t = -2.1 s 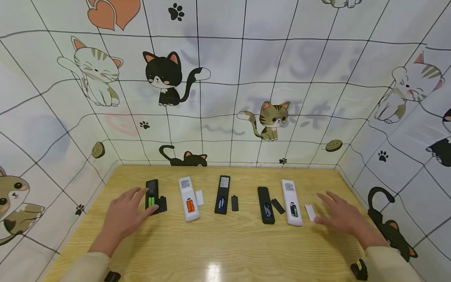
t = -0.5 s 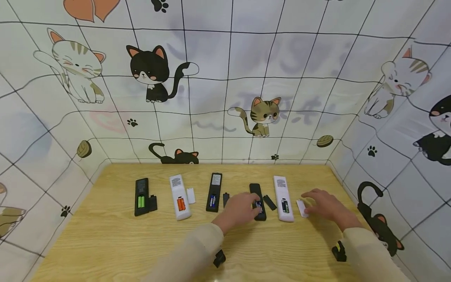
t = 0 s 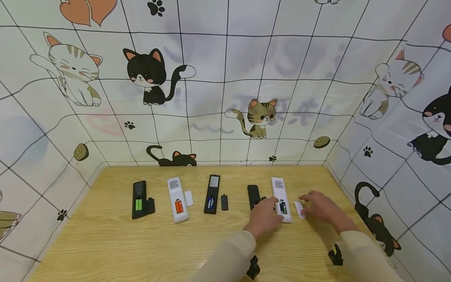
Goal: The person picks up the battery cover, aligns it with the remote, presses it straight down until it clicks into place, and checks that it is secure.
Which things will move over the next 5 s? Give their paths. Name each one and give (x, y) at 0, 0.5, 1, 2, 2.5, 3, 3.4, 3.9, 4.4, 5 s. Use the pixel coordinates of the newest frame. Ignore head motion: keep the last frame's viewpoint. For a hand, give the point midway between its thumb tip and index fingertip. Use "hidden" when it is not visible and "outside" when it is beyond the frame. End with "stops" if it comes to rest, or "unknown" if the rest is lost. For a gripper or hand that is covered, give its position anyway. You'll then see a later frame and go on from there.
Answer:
long white remote control: (281, 199) (281, 198) (282, 198) (285, 201) (285, 203) (282, 198) (266, 187) (235, 185) (220, 193) (217, 206)
white battery cover: (300, 209) (299, 208) (300, 208) (305, 213) (304, 213) (302, 210) (288, 207) (265, 206) (247, 210) (242, 218)
left hand: (283, 209) (288, 209) (287, 209) (290, 214) (285, 208) (280, 200) (263, 191) (233, 190) (218, 197) (216, 211)
right hand: (302, 207) (301, 208) (302, 209) (307, 211) (307, 210) (305, 207) (291, 203) (267, 203) (248, 207) (242, 214)

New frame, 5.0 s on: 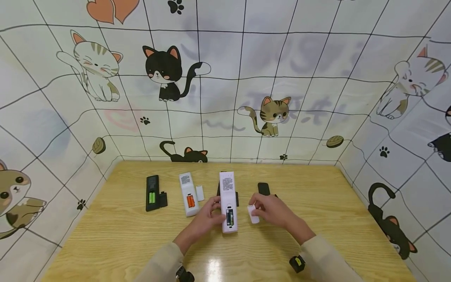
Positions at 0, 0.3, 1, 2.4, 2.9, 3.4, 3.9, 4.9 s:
white battery cover: (253, 214) (252, 217) (250, 220) (236, 222) stops
right hand: (253, 210) (253, 214) (252, 217) (238, 219) stops

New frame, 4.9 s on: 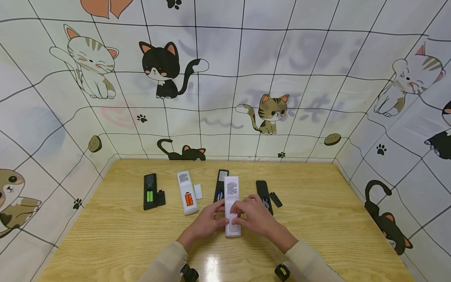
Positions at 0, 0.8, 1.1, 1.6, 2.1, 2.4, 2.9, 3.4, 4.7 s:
right hand: (235, 219) (235, 219) (235, 219) (235, 218) (235, 217) (234, 216) (240, 208) (240, 211) (237, 211)

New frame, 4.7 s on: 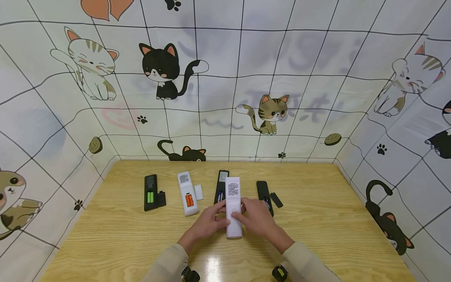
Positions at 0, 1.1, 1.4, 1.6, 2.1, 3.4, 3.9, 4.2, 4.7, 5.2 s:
long white remote control: (234, 207) (234, 207) (233, 207) (234, 207) (234, 207) (252, 200) (267, 195) (279, 195) (294, 197) (297, 202)
white battery cover: (235, 222) (234, 223) (234, 223) (235, 223) (234, 222) (253, 215) (269, 209) (281, 209) (298, 210) (302, 214)
left hand: (234, 210) (234, 209) (234, 209) (234, 209) (233, 209) (252, 203) (268, 199) (280, 198) (297, 199) (301, 204)
right hand: (238, 211) (237, 212) (237, 213) (238, 213) (239, 213) (264, 200) (291, 196) (302, 195) (314, 193) (315, 196)

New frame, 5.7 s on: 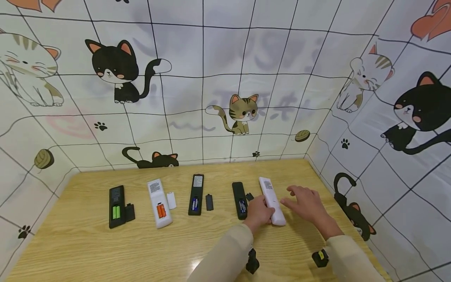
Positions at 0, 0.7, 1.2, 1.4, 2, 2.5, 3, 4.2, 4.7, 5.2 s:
left hand: (275, 207) (272, 212) (270, 200) (260, 195) (233, 191) (231, 193) (238, 193) (243, 193) (243, 196) (239, 189)
right hand: (288, 195) (285, 198) (282, 197) (279, 195) (261, 199) (258, 200) stops

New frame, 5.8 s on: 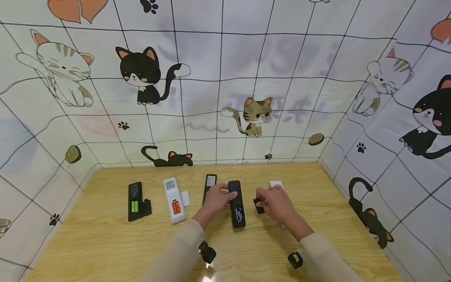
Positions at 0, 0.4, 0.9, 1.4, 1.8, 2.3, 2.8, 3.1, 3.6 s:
rounded black remote control: (237, 204) (226, 211) (222, 215) stops
black battery cover: (259, 206) (248, 210) (240, 213) (234, 217) (228, 221) (226, 222) (226, 224) (225, 225) (225, 227)
left hand: (238, 191) (228, 196) (222, 199) stops
right hand: (261, 203) (249, 207) (241, 211) (236, 214) (229, 217) (227, 220) stops

